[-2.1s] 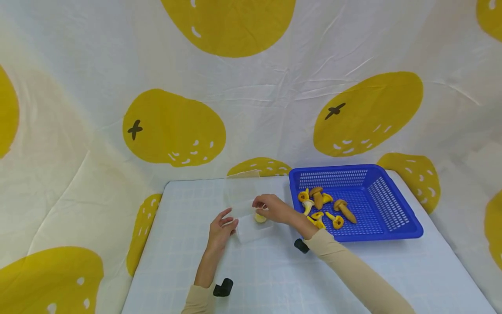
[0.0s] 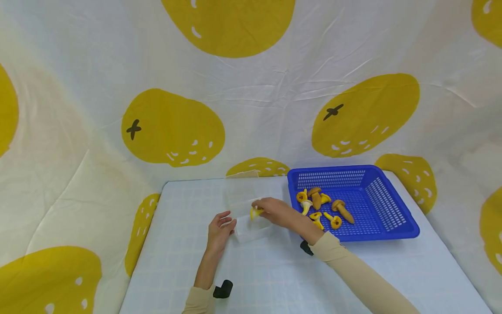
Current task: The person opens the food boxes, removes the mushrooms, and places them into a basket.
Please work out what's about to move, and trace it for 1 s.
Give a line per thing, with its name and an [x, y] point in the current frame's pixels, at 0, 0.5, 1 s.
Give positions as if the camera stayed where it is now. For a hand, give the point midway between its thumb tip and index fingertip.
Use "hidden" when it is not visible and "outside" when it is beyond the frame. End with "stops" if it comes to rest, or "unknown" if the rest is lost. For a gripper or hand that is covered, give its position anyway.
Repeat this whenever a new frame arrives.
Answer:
small yellow toy mushroom: [255, 213] [270, 201] [293, 196]
right hand: [255, 214] [272, 202] [296, 198]

